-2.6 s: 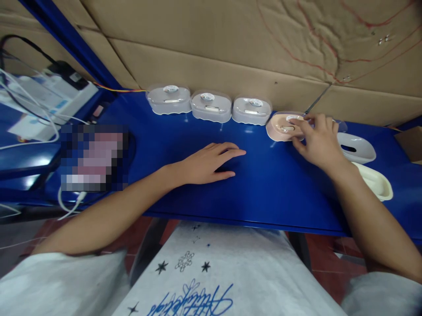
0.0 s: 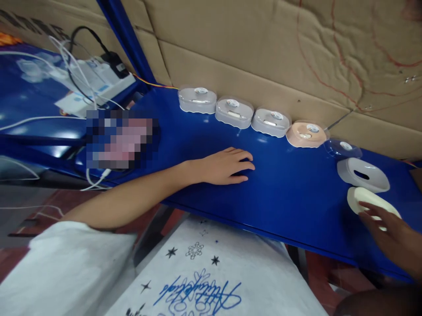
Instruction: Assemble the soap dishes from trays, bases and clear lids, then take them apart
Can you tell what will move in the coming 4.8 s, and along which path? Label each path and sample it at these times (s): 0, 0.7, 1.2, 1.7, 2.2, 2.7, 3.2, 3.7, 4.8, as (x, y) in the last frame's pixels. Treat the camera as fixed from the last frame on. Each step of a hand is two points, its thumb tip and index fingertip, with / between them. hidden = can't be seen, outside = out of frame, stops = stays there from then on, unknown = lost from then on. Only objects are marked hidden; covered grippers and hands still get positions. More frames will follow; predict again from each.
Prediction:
cream oval tray: (373, 207) (273, 164) (270, 171) (270, 171) (270, 171) (270, 171) (265, 176) (259, 178) (268, 176)
grey slotted soap dish base: (363, 175) (363, 175) (363, 175) (358, 171) (336, 163) (314, 163) (308, 162) (281, 171) (273, 176)
left hand: (246, 178)/(252, 171) (246, 200)/(263, 174) (247, 185)/(250, 175) (246, 182)/(251, 174) (246, 182)/(251, 174) (247, 183)/(256, 169) (248, 185)/(259, 165) (249, 187)/(263, 156) (249, 192)/(264, 160)
right hand: (354, 216)/(353, 195) (270, 193)/(252, 175) (367, 164)/(371, 154) (358, 174)/(362, 169) (343, 182)/(336, 173) (316, 179)/(325, 155) (310, 177)/(321, 154) (286, 193)/(290, 160) (276, 197)/(279, 163)

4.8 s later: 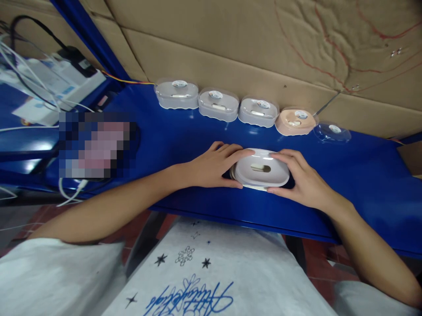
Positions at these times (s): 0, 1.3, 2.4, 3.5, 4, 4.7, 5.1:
cream oval tray: (257, 169) (256, 171) stops
grey slotted soap dish base: (262, 169) (258, 171) (257, 178) stops
left hand: (241, 187)/(253, 153) (240, 191)/(255, 156) (240, 198)/(261, 159) (240, 197)/(260, 157) (240, 197)/(259, 157) (238, 193)/(257, 163) (240, 197)/(258, 163)
right hand: (268, 190)/(268, 155) (266, 196)/(265, 155) (264, 200)/(260, 161) (265, 199)/(261, 161) (265, 199)/(262, 163) (266, 197)/(263, 165) (265, 197)/(260, 162)

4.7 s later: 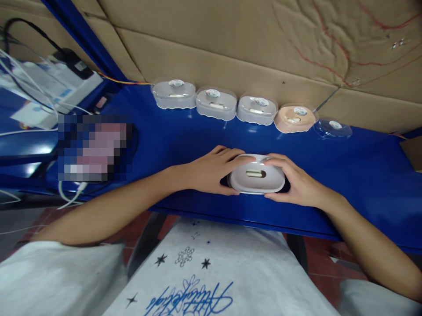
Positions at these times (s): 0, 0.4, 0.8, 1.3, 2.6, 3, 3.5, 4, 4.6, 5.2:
right hand: (266, 196)/(262, 164) (264, 196)/(259, 161) (265, 196)/(261, 161) (265, 197)/(261, 161) (266, 195)/(260, 158) (266, 193)/(263, 155) (266, 192)/(265, 153) (267, 191)/(264, 155) stops

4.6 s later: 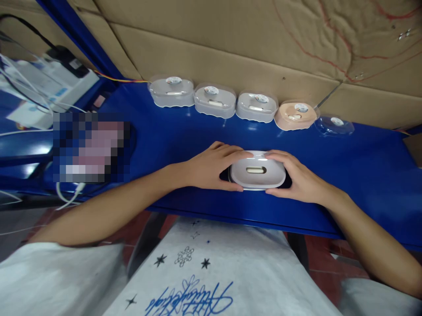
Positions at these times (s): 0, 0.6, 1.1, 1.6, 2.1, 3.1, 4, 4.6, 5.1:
cream oval tray: (255, 170) (255, 171) (254, 171) (255, 170) (258, 176) (256, 177) (256, 177) (293, 160) (329, 139)
grey slotted soap dish base: (258, 170) (257, 171) (257, 171) (257, 171) (260, 177) (257, 177) (256, 177) (292, 159) (327, 137)
clear lid with sticker: (335, 126) (335, 126) (332, 126) (326, 138) (269, 172) (258, 172) (256, 173) (294, 154) (331, 132)
left hand: (242, 190)/(252, 158) (240, 192)/(251, 165) (239, 190)/(252, 165) (239, 190)/(253, 166) (245, 200)/(258, 145) (249, 198)/(262, 151) (248, 198)/(261, 153) (244, 183)/(256, 152) (229, 148)/(231, 129)
right hand: (266, 190)/(263, 156) (269, 194)/(263, 156) (315, 138)/(329, 126) (311, 145)/(324, 128) (267, 196)/(265, 158) (254, 195)/(254, 159) (252, 195)/(249, 162) (295, 172)/(291, 148) (330, 146)/(330, 127)

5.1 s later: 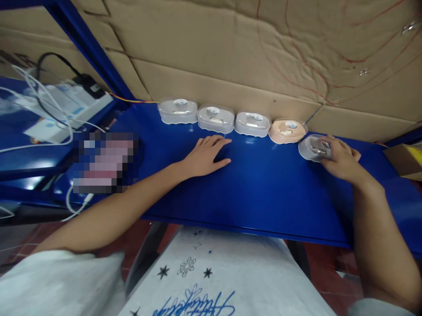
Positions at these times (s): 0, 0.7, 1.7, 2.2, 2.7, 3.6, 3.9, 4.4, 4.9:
cream oval tray: (318, 151) (320, 142) stops
grey slotted soap dish base: (316, 149) (318, 141) (324, 143) stops
clear lid with sticker: (318, 145) (320, 137) (326, 138) stops
cream oval tray: (180, 112) (180, 112) (224, 153) (257, 183) (256, 204) (255, 185) (255, 185) (256, 189) (257, 185)
grey slotted soap dish base: (178, 113) (178, 113) (260, 184) (261, 185) (259, 206) (257, 186) (258, 187) (259, 190) (260, 186)
clear lid with sticker: (178, 106) (178, 105) (257, 178) (260, 180) (267, 155) stops
left hand: (229, 160)/(231, 142) (191, 129)/(184, 107) (253, 203)/(256, 171) (245, 207)/(252, 156) (234, 223)/(260, 187) (242, 207)/(256, 165) (242, 208)/(254, 164) (242, 211)/(256, 170) (244, 207)/(255, 159)
right hand: (319, 157)/(318, 140) (313, 145)/(322, 135) (251, 204)/(251, 163) (262, 205)/(261, 171) (265, 170)/(269, 150) (256, 209)/(248, 186) (258, 208)/(252, 188) (259, 210)/(252, 192) (259, 207)/(253, 189)

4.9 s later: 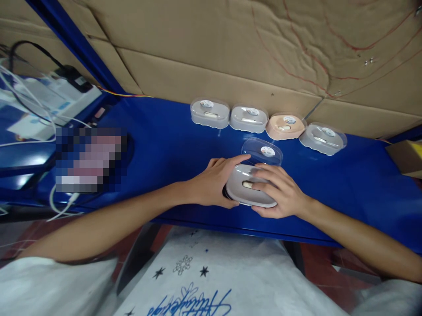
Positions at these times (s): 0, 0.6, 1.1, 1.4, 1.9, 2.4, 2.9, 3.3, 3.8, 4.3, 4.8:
cream oval tray: (250, 185) (244, 202) (251, 219) (250, 219) (248, 217) (225, 214) (174, 203) (172, 176) (176, 165) (177, 160) (170, 152)
grey slotted soap dish base: (251, 187) (264, 161) (254, 171) (255, 173) (252, 174) (236, 166) (170, 158) (157, 130) stops
clear lid with sticker: (262, 153) (262, 153) (262, 153) (262, 153) (262, 149) (249, 141) (181, 132) (164, 117) (168, 106) stops
left hand: (238, 207)/(250, 157) (225, 218)/(244, 190) (241, 233)/(244, 208) (240, 216)/(245, 205) (238, 209)/(245, 203) (219, 186)/(228, 187) (161, 185)/(173, 181) (156, 166)/(167, 159) (159, 155)/(169, 149) (182, 153)/(182, 137) (177, 147)/(186, 133)
right hand: (253, 206)/(247, 189) (264, 181)/(266, 162) (253, 193)/(251, 173) (255, 200)/(249, 176) (259, 188)/(252, 165) (247, 168)/(241, 152) (182, 162)/(176, 143) (168, 121)/(170, 116) (193, 113)/(189, 111) (184, 120)/(181, 113) (199, 118)/(191, 109)

